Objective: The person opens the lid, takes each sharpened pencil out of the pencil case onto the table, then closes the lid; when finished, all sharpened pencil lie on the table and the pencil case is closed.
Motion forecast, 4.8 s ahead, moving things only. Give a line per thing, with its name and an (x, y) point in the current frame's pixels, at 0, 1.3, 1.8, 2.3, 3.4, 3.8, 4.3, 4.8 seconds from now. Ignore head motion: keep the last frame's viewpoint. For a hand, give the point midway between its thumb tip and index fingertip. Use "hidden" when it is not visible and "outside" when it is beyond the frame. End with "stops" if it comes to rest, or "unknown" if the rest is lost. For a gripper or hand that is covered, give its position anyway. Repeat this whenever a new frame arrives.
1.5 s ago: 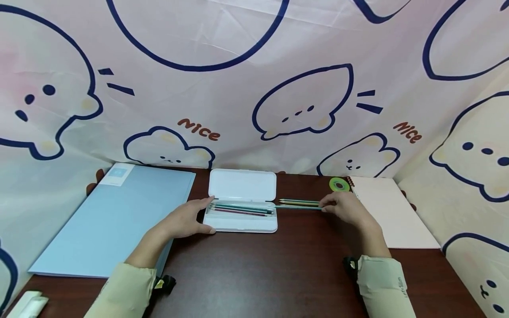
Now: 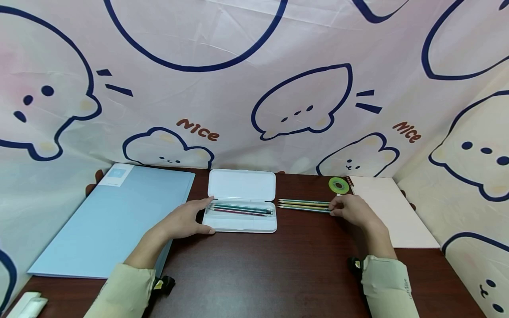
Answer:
teal-green pencil: (240, 210) (240, 210) (240, 210) (240, 210) (240, 210) (237, 212) (237, 217) (257, 208)
right hand: (326, 211) (325, 209) (325, 206) (304, 199) (255, 210) (255, 213) (257, 212) (277, 206)

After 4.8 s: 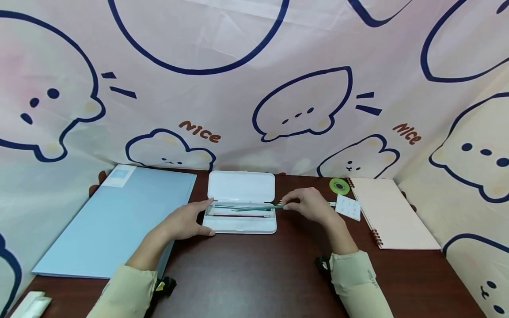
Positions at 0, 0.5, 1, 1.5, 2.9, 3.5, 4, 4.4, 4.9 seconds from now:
teal-green pencil: (258, 208) (290, 204) (304, 207) stops
right hand: (278, 206) (304, 205) (319, 208) (324, 211) (320, 210) (318, 206) (297, 198) (272, 200) (251, 211)

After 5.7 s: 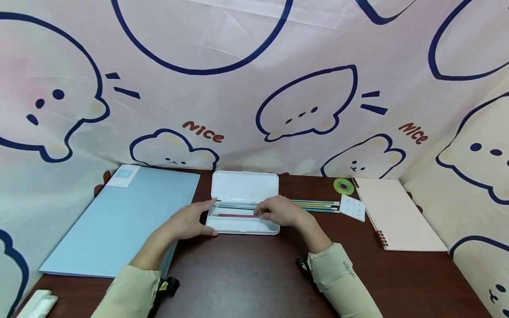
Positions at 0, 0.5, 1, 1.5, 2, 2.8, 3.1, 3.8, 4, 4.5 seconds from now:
red pencil: (243, 216) (255, 208) (298, 204) (310, 209) (314, 212) (311, 212) stops
right hand: (252, 217) (267, 209) (309, 207) (324, 210) (326, 212) (322, 213) stops

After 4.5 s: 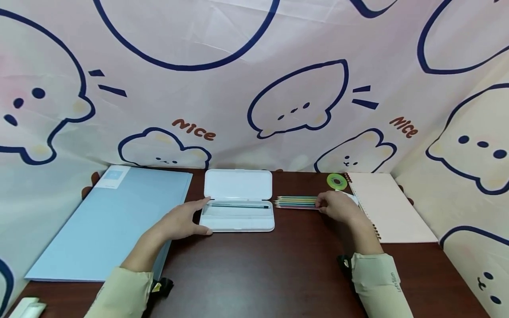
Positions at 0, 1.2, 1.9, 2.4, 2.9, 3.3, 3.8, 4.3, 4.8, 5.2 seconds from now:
dark blue-green pencil: (238, 205) (238, 205) (238, 205) (237, 207) (237, 214) (242, 205) (289, 194) (311, 201) (307, 209) (306, 212)
right hand: (314, 208) (302, 199) (250, 207) (250, 219) (250, 216) (258, 206) (300, 198) (322, 204) (319, 210) (318, 210)

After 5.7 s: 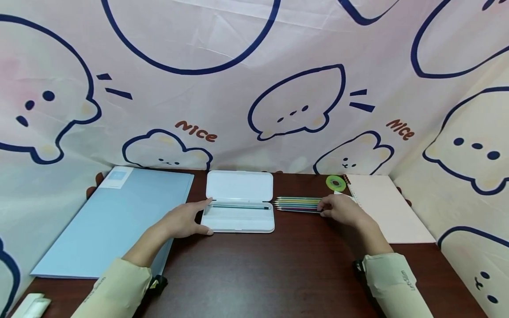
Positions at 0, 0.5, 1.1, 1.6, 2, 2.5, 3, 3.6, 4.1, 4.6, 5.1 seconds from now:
teal pencil with dark end: (240, 208) (240, 208) (240, 208) (240, 208) (240, 208) (240, 208) (240, 207) (242, 213) (243, 207) (274, 201) (304, 210)
right hand: (316, 211) (314, 210) (316, 212) (316, 206) (297, 200) (262, 199) (250, 206) (255, 210) (261, 205) (295, 201) (318, 210)

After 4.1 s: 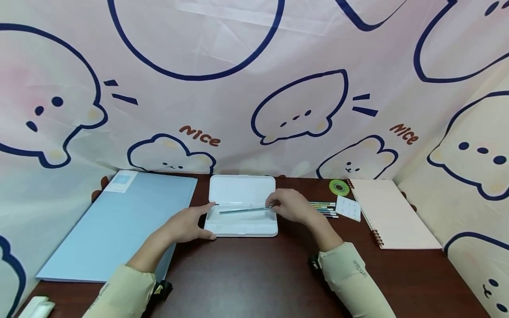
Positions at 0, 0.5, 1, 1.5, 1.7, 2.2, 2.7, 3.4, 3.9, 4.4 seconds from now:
teal pencil with dark end: (246, 210) (277, 205) (307, 214) (308, 221) (307, 222) (305, 221) stops
right hand: (264, 209) (298, 205) (322, 214) (325, 219) (325, 219) (323, 220) (322, 218) (324, 217) (324, 214) (298, 200)

